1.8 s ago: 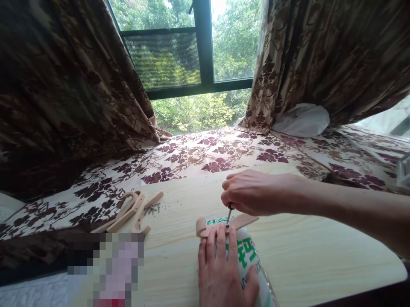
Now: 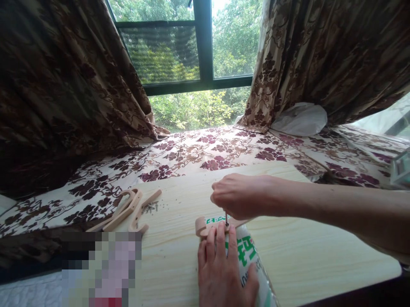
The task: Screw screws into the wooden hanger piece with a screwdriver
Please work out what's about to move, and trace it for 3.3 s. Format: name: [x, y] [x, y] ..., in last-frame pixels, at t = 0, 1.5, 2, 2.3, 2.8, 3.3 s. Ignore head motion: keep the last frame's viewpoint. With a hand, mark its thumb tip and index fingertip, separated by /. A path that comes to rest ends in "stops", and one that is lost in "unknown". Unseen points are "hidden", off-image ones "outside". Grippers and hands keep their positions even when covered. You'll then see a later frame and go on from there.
right hand: [228, 203]/[227, 210] [224, 205]/[227, 209] [226, 203]/[230, 210] [226, 205]/[227, 209] [224, 208]/[222, 205] [221, 209]/[221, 207]

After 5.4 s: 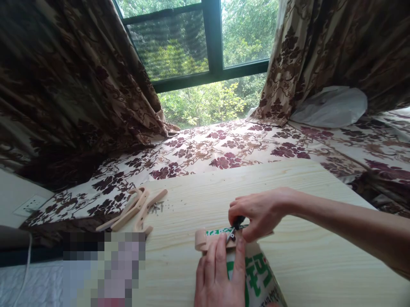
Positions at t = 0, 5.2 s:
small dark screw: [233, 236] [229, 248]
left hand: [254, 284]/[239, 241] [226, 258]/[236, 246]
right hand: [247, 244]/[236, 232] [224, 235]/[228, 230]

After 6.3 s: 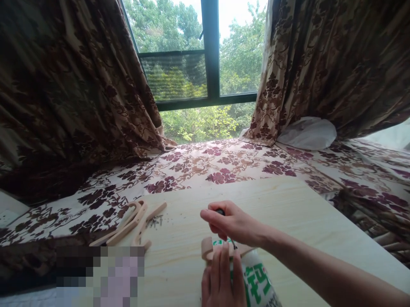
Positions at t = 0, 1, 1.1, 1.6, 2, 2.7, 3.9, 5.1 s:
screwdriver with dark handle: [225, 226] [226, 218] [227, 218] [236, 221] [244, 225] [239, 226] [259, 231] [236, 226]
small dark screw: [236, 248] [239, 249] [240, 249] [241, 251] [243, 249] [244, 253] [241, 250] [239, 252]
left hand: [234, 271]/[237, 253] [266, 302]/[247, 264] [266, 302]/[248, 265] [269, 303]/[250, 267] [269, 302]/[250, 266] [269, 303]/[239, 255] [257, 301]/[240, 255] [255, 298]/[241, 255]
right hand: [200, 213]/[214, 228] [202, 209]/[218, 224] [204, 209]/[221, 224] [215, 211]/[231, 228] [222, 215]/[239, 236] [215, 218]/[236, 234] [240, 216]/[254, 241] [226, 226]/[227, 222]

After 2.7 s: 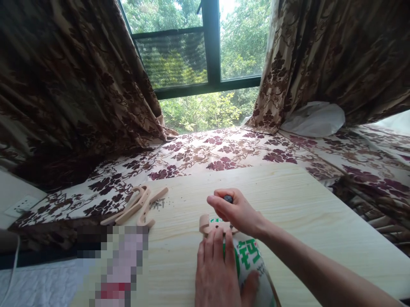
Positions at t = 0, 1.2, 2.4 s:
screwdriver with dark handle: [229, 205] [247, 209] [227, 206]
left hand: [254, 268]/[230, 231] [245, 267]/[232, 231] [244, 266]/[232, 231]
right hand: [207, 198]/[225, 212] [230, 196]/[242, 218] [218, 206]/[219, 202]

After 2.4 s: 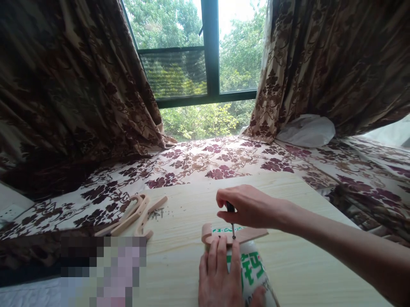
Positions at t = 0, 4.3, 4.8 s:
curved wooden hanger piece: [231, 237] [226, 227] [226, 227]
small dark screw: [234, 237] [228, 223] [228, 225]
left hand: [248, 281]/[236, 242] [230, 249]/[230, 229] unknown
right hand: [222, 215]/[224, 211] [232, 209]/[230, 209] [233, 207]/[228, 207]

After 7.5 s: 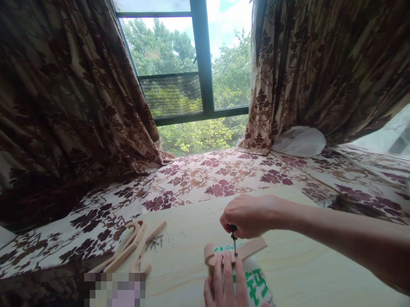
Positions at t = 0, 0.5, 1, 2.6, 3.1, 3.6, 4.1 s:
screwdriver with dark handle: [234, 235] [234, 238] [237, 242] [236, 247] [240, 245] stops
left hand: [240, 277]/[237, 256] [245, 294]/[238, 258] [247, 298]/[241, 257] [254, 300]/[242, 259] [250, 299]/[232, 255] [257, 287]/[231, 253] [249, 276]/[232, 254]
right hand: [239, 233]/[232, 235] [237, 233]/[230, 237] [239, 232]/[240, 237] [233, 238]/[246, 244] [249, 265]/[245, 244] [243, 265]/[246, 246] [241, 269]/[249, 249]

